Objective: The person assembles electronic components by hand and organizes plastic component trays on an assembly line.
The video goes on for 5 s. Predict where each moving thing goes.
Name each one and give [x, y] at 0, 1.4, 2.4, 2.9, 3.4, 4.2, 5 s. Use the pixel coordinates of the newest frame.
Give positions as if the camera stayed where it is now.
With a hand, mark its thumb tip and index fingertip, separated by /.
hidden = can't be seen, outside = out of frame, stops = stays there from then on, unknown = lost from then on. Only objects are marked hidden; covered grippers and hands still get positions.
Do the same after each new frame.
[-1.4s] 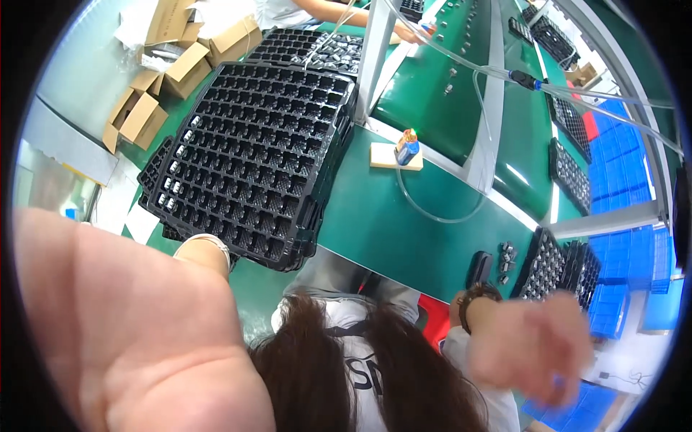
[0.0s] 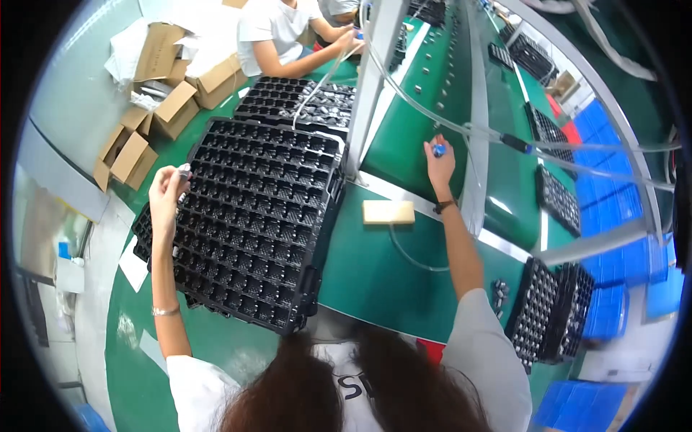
handheld tester with blue battery: [438, 149] [419, 277] [408, 202] [404, 206] stops
small gray electronic component: [185, 171] [389, 273] [395, 233] [397, 216] stops
small gray electronic component: [183, 224] [183, 224] [183, 224] hidden hidden [203, 225] [317, 304]
left hand: [179, 170]/[182, 168] [392, 287]/[390, 262] [227, 261]/[226, 243] [181, 235]/[176, 221] [180, 204]/[174, 200] [196, 218]/[205, 214] [310, 299]/[323, 293]
right hand: [432, 145]/[442, 142] [420, 265]/[406, 259] [392, 202]/[408, 196] [414, 256]/[434, 239] [418, 264]/[427, 252] [413, 248]/[428, 236] [391, 209]/[404, 206]

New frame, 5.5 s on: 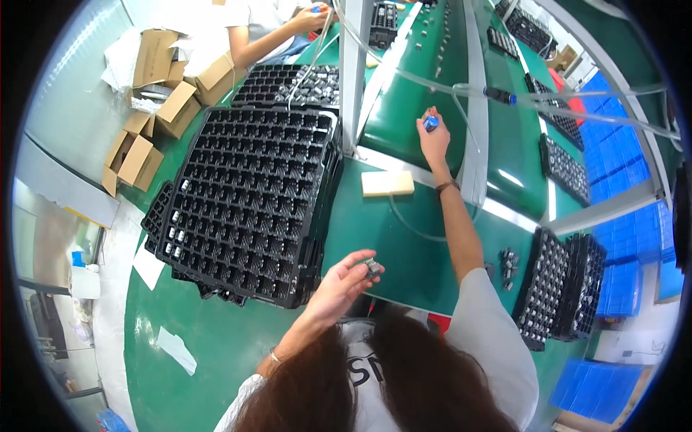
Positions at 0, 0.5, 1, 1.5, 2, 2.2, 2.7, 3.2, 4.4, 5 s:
handheld tester with blue battery: [430, 122] [434, 136] [412, 232] [411, 180] [400, 176] [395, 174] [417, 136] [440, 136] [412, 187] [404, 175]
small gray electronic component: [408, 173] [419, 150] [433, 122] [433, 122] [433, 122] [433, 122] [433, 122] [433, 122] hidden hidden
small gray electronic component: [373, 269] [380, 234] [384, 232] [406, 184] [426, 137] [433, 120] stops
small gray electronic component: [186, 186] [186, 186] [186, 186] [186, 186] [183, 181] [182, 179] [328, 245] [377, 220] [391, 192] [395, 193]
left hand: [364, 265]/[374, 255] [373, 236]/[380, 224] [384, 245]/[386, 230] [348, 243]/[342, 215] [190, 183]/[186, 181] [181, 176]/[177, 176] [313, 236]/[330, 232] [374, 226]/[377, 214] [334, 246]/[326, 216] [178, 212]/[174, 212]
right hand: [421, 122]/[430, 119] [429, 131]/[428, 129] [410, 225]/[398, 217] [403, 180]/[404, 178] [391, 194]/[417, 173] [401, 213]/[420, 191] [407, 138]/[418, 132] [434, 128]/[439, 125] [405, 182]/[406, 175] [392, 190]/[417, 169]

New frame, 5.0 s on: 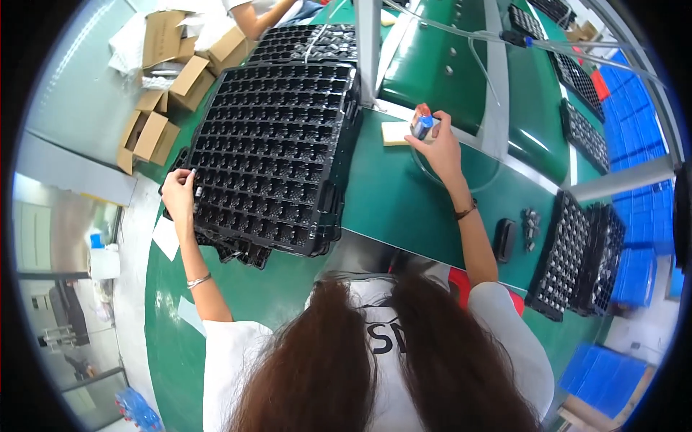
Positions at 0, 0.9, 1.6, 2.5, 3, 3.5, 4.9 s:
handheld tester with blue battery: [423, 123] [419, 127] [417, 126] [452, 88] [429, 176] [423, 122] [452, 77]
small gray electronic component: [413, 139] [419, 141] hidden [444, 73] [444, 73] [444, 73] hidden
small gray electronic component: [191, 173] [310, 199] [355, 214] [394, 176] [401, 179] hidden hidden
small gray electronic component: [198, 192] [198, 192] [198, 192] [198, 192] [198, 192] [198, 192] [390, 188]
left hand: [191, 172]/[187, 173] [296, 195]/[309, 187] [345, 215]/[356, 206] [384, 180]/[391, 171] [403, 189]/[403, 174] [234, 193]/[224, 178] [381, 179]/[393, 173]
right hand: [411, 138]/[436, 118] [408, 134]/[419, 125] [407, 126]/[416, 119] [442, 80]/[441, 83] [420, 171]/[411, 165] [412, 121]/[420, 112] [442, 77]/[452, 74]

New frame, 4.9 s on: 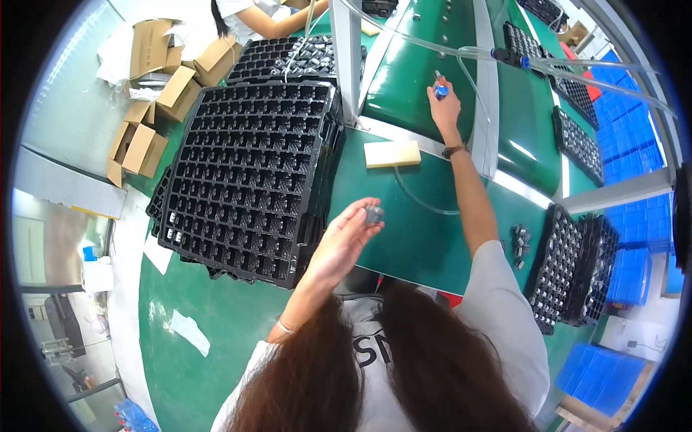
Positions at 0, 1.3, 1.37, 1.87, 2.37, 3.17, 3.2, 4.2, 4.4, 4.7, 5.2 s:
handheld tester with blue battery: [440, 90] [420, 149] [414, 142] [415, 144] [400, 142] [446, 90] [447, 91] [407, 168] [406, 142] [412, 146] [401, 143]
small gray electronic component: [373, 215] hidden hidden hidden [429, 88] [429, 88] [429, 88] [429, 88] [429, 88] hidden hidden
small gray electronic component: [174, 217] [174, 217] [174, 217] [170, 211] [167, 207] [363, 196] [366, 196] [388, 170] [390, 167] [393, 163] [397, 158]
small gray electronic component: [170, 233] [170, 233] [170, 233] [170, 233] [170, 233] [170, 233] [170, 233] [170, 233] [170, 233] [170, 233] [154, 229]
left hand: [361, 211]/[375, 202] [310, 211]/[299, 185] [265, 212]/[256, 191] [171, 219]/[161, 213] [161, 208]/[162, 205] [350, 198]/[361, 185] [356, 197]/[367, 183] [349, 232]/[323, 186] [238, 225]/[222, 200] [171, 241]/[160, 234] [158, 233]/[159, 230]
right hand: [429, 90]/[441, 86] [406, 149]/[411, 142] [403, 143]/[411, 135] [403, 156]/[429, 132] [406, 177]/[425, 157] [437, 87]/[448, 83] [439, 87]/[450, 83] [396, 165]/[397, 160] [393, 143]/[402, 133] [393, 151]/[418, 133] [407, 177]/[430, 158]

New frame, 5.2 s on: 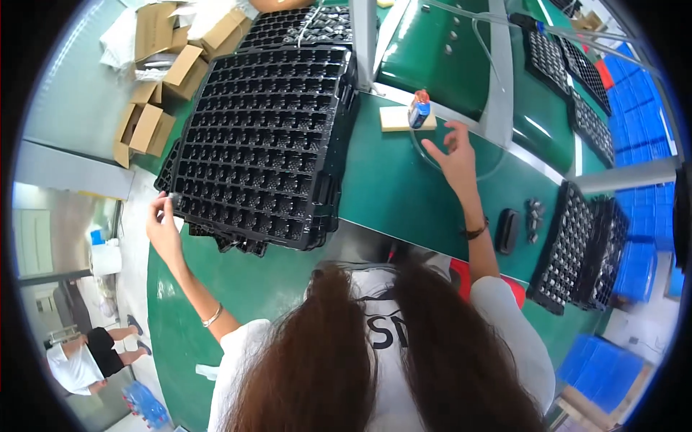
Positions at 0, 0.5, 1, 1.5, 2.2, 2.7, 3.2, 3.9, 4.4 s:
handheld tester with blue battery: [418, 109] [421, 108] [422, 113] [448, 81] [461, 58] [465, 139] [435, 167] [418, 109] [420, 110]
small gray electronic component: [415, 123] [417, 125] [419, 127] hidden hidden [459, 56] stops
small gray electronic component: [163, 197] [364, 178] [378, 201] [401, 212] [411, 178] [416, 157] [403, 170] [415, 123] [418, 123]
small gray electronic component: [186, 201] [186, 201] [186, 201] [186, 201] [186, 201] [186, 201] [186, 201] [172, 198] [164, 197]
left hand: [167, 201]/[168, 199] [347, 172]/[363, 167] [367, 197]/[380, 191] [402, 212]/[414, 206] [512, 352]/[574, 342] [420, 164]/[411, 132] [410, 184]/[389, 139] [177, 201]/[166, 192] [165, 197]/[165, 196]
right hand: [425, 143]/[448, 125] [405, 114]/[423, 101] [405, 123]/[425, 105] [434, 81]/[445, 75] [448, 60]/[461, 58] [469, 123]/[458, 113] [431, 158]/[421, 149] [411, 132]/[436, 108] [407, 122]/[431, 103]

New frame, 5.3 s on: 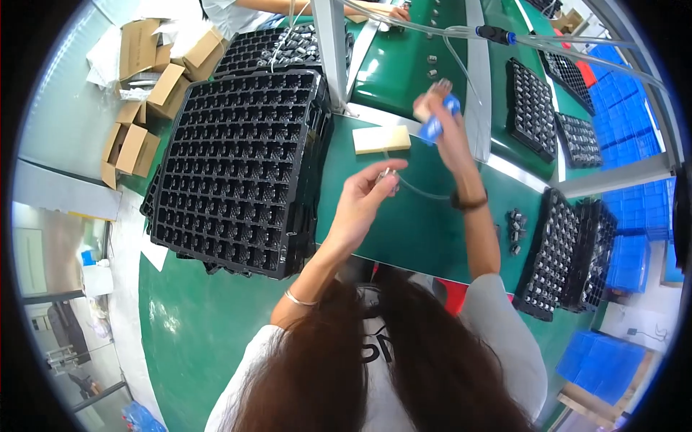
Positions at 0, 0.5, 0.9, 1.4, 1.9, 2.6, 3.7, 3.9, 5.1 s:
handheld tester with blue battery: [437, 113] [443, 196] [438, 198] [437, 201] [430, 160] [384, 126] stops
black tray filled with components: [532, 108] [532, 108] [532, 108] [532, 108] [532, 108] [532, 108] [521, 126] [530, 117] [556, 269]
small gray electronic component: [426, 95] [445, 67] [445, 67] [445, 67] [445, 67] [445, 67] hidden hidden hidden
small gray electronic component: [389, 179] [411, 209] [413, 203] [412, 207] [405, 163] [386, 141] hidden hidden hidden
left hand: [398, 179]/[405, 164] [421, 219]/[412, 169] [404, 209]/[406, 188] [406, 211]/[402, 182] [396, 177]/[386, 153] [457, 186]/[461, 185] [503, 100]/[509, 110] [509, 90]/[507, 96] [547, 262]/[535, 253]
right hand: [436, 101]/[430, 95] [433, 192]/[428, 171] [423, 197]/[423, 185] [424, 198]/[424, 184] [423, 153]/[417, 147] [514, 146]/[527, 143] [543, 139]/[544, 140] [554, 132]/[554, 129] [573, 285]/[578, 275]

